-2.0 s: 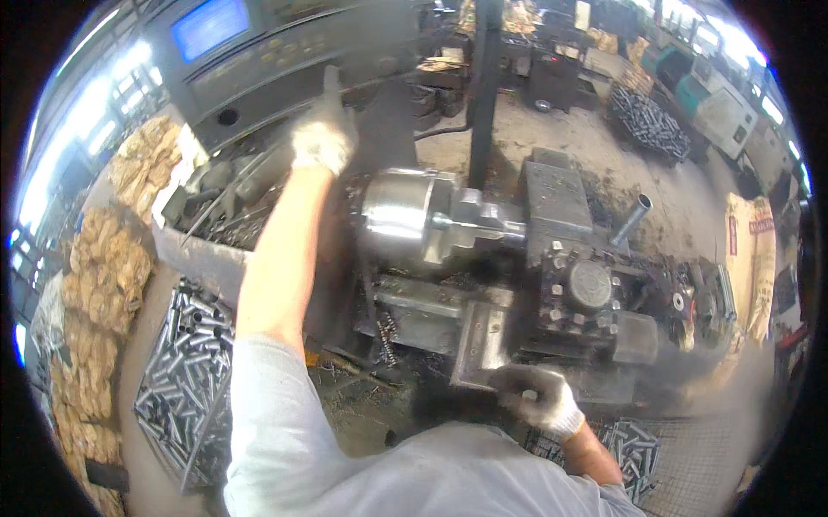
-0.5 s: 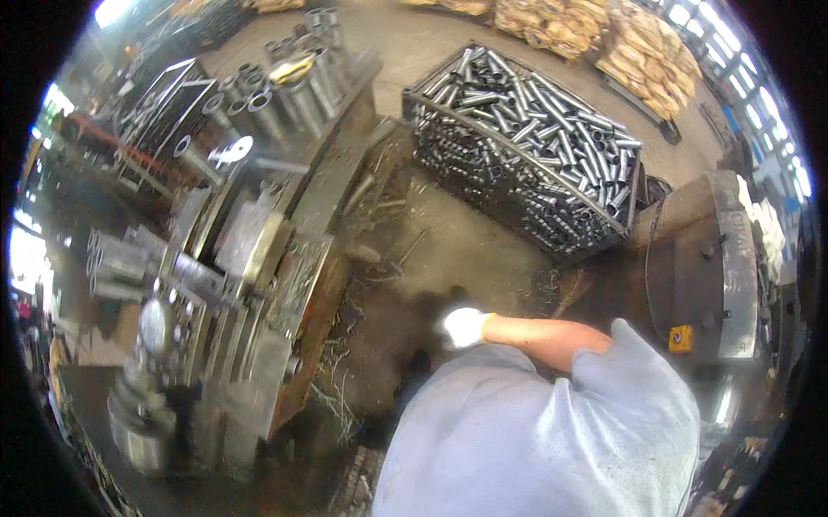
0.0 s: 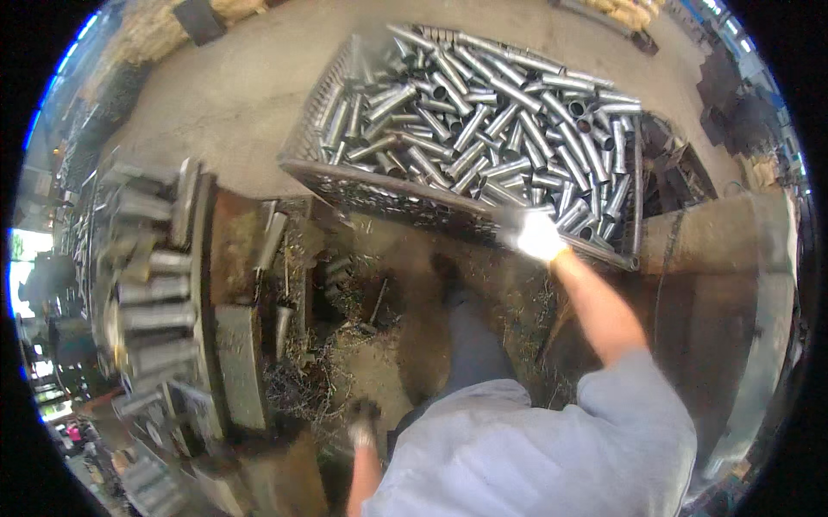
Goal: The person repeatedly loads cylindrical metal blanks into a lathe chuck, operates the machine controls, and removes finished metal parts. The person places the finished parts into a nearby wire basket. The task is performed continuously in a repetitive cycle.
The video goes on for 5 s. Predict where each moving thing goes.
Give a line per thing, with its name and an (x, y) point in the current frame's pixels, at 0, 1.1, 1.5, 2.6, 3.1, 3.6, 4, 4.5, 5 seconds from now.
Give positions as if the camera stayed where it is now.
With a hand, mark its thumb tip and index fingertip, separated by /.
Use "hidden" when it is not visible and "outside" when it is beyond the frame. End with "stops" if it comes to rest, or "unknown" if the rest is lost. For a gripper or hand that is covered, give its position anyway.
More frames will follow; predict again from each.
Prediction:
shiny steel tube: hidden hidden hidden outside outside outside outside outside (173, 515)
shiny steel tube: hidden (430, 164) (308, 480) outside stops
shiny steel tube: hidden (430, 196) (334, 507) outside stops
steel split sleeve half: hidden hidden hidden hidden hidden (124, 465) outside (299, 504) (299, 504)
left hand: (368, 403)/(371, 404) (397, 336)/(378, 329) (340, 486)/(311, 465) outside outside outside outside outside outside
right hand: (500, 239)/(495, 222) (475, 196)/(473, 181) (341, 505)/(331, 500) outside (211, 515)/(207, 504) (151, 514)/(123, 497) outside outside (196, 491)/(177, 467)

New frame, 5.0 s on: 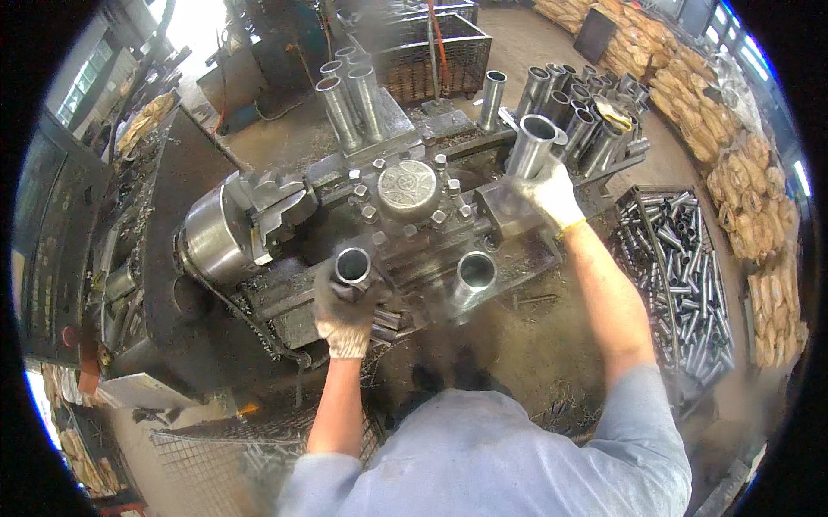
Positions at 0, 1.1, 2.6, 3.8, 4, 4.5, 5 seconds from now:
shiny steel tube: (529, 150) (442, 188) (442, 188) (496, 146) (516, 412) outside outside
shiny steel tube: (352, 278) (324, 322) (317, 186) (317, 186) (317, 186) hidden hidden
steel split sleeve half: (392, 317) (365, 298) hidden hidden hidden hidden hidden
steel split sleeve half: (383, 333) (334, 319) hidden hidden hidden hidden hidden
left hand: (377, 285)/(337, 263) (275, 323)/(303, 285) (236, 423)/(232, 429) (440, 500)/(443, 500) (463, 502)/(467, 503) (551, 506)/(554, 499) (639, 490)/(645, 477)
right hand: (503, 183)/(516, 161) (324, 352)/(341, 312) (356, 128)/(343, 92) (498, 114)/(508, 97) (367, 390)/(341, 342) outside outside

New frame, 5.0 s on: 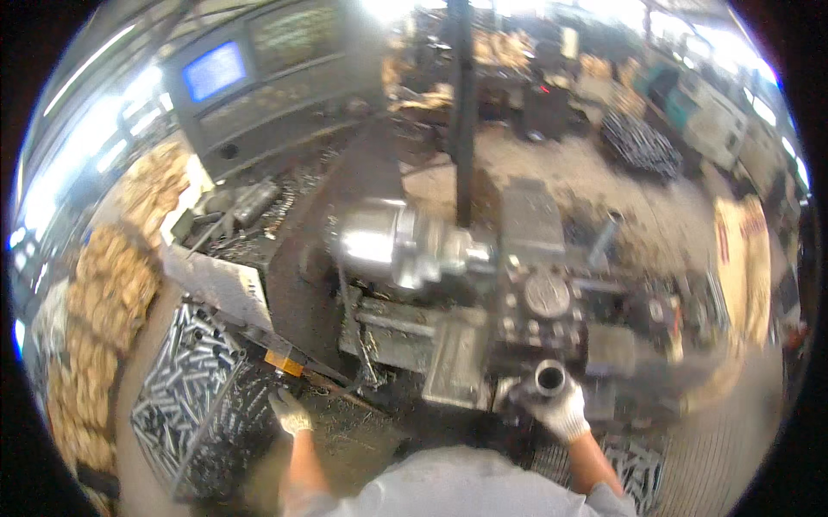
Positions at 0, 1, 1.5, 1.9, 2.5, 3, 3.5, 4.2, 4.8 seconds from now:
shiny steel tube: (474, 253) (474, 253) (474, 253) (519, 248) (424, 342) (547, 476) hidden hidden hidden
shiny steel tube: (538, 385) (538, 381) (538, 381) (538, 381) (538, 381) (538, 381) (458, 409) (416, 261) (482, 257)
steel split sleeve half: hidden hidden hidden hidden (447, 339) (458, 356) (458, 356) (440, 276) hidden
steel split sleeve half: hidden hidden hidden hidden (427, 358) (447, 392) (420, 401) (412, 280) hidden
left hand: (281, 390)/(273, 388) (353, 440)/(355, 442) (378, 414)/(378, 415) (396, 210)/(388, 199) (429, 340)/(446, 334) (424, 360)/(440, 363) (416, 368)/(437, 383) (388, 286)/(397, 264) (310, 403)/(318, 402)
right hand: (523, 391)/(541, 368) (556, 178)/(562, 180) (494, 280)/(496, 272) (539, 263)/(536, 245) (441, 386)/(460, 333) (543, 509)/(560, 498) (472, 405)/(474, 381) (411, 316)/(440, 271) (500, 284)/(500, 261)

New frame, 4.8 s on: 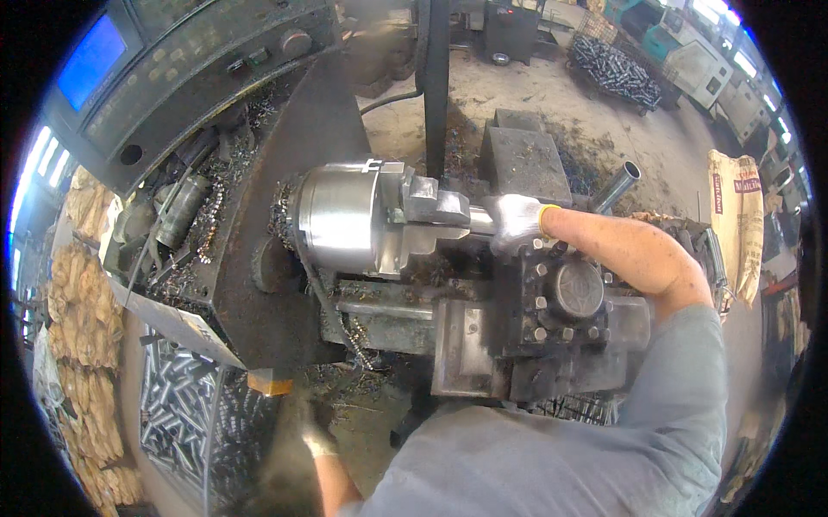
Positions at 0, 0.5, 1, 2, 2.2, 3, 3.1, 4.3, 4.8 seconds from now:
shiny steel tube: (476, 220) (460, 211) (466, 243) hidden hidden hidden hidden hidden hidden
left hand: (304, 400)/(311, 396) (265, 388)/(275, 386) (260, 289)/(239, 258) (401, 516)/outside outside outside outside outside outside
right hand: (499, 250)/(495, 218) (479, 232)/(468, 196) (506, 405)/(503, 379) (424, 439)/(409, 427) (379, 482)/(368, 475) outside outside unknown

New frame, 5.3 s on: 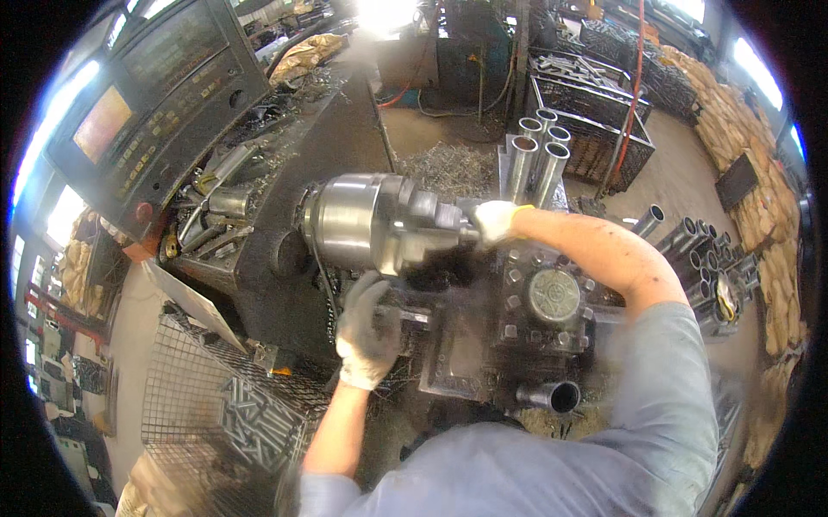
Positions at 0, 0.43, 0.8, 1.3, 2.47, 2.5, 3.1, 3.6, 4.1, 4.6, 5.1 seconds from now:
shiny steel tube: (466, 225) (499, 224) (449, 344) (456, 379) (392, 381) (393, 378) (412, 344) (483, 227) (484, 234) (472, 230) (472, 230)
steel split sleeve half: hidden hidden (460, 328) hidden (447, 363) (450, 363) (429, 345) hidden hidden hidden hidden
steel split sleeve half: hidden hidden (437, 343) (427, 386) (377, 381) (379, 378) (406, 364) hidden hidden hidden hidden
left hand: (390, 308)/(381, 282) (376, 203)/(362, 183) (415, 344)/(416, 280) (413, 350)/(435, 350) (349, 345)/(394, 350) (348, 343)/(393, 347) (418, 308)/(431, 305) (414, 326)/(411, 310) (262, 381)/(280, 383) (264, 372)/(275, 370) (195, 182)/(168, 161)
right hand: (483, 252)/(482, 231) (532, 234)/(534, 215) (446, 396)/(467, 346) (448, 418)/(453, 396) (454, 394)/(461, 379) (450, 383)/(458, 370) (424, 405)/(437, 345) (509, 250)/(509, 230) (508, 254)/(512, 240) (528, 230)/(530, 200) (613, 380)/(619, 365)

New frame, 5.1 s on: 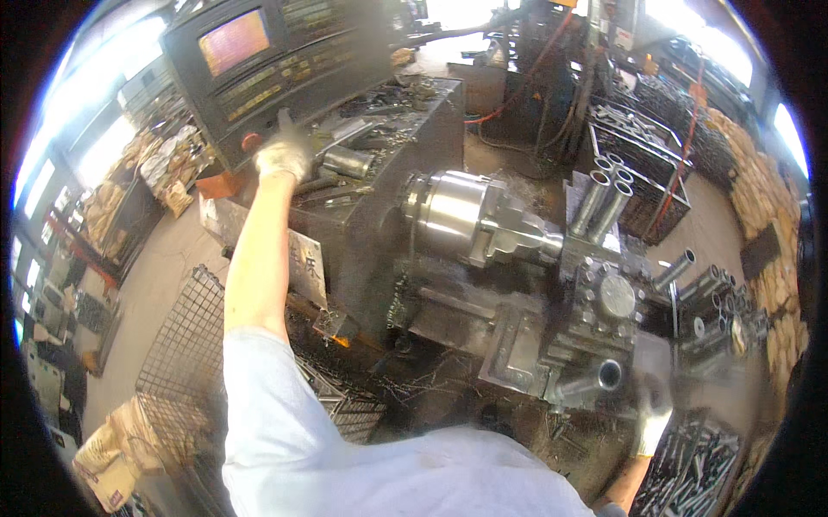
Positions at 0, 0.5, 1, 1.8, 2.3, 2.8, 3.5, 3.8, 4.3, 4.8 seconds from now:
shiny steel tube: (590, 383) (590, 383) (472, 456) hidden hidden hidden hidden hidden hidden hidden
left hand: (306, 138)/(279, 111) (437, 423)/(430, 413) outside/(384, 513) outside unknown
right hand: (642, 388)/(647, 377) (592, 417)/(603, 394) (477, 441)/(488, 434) outside unknown

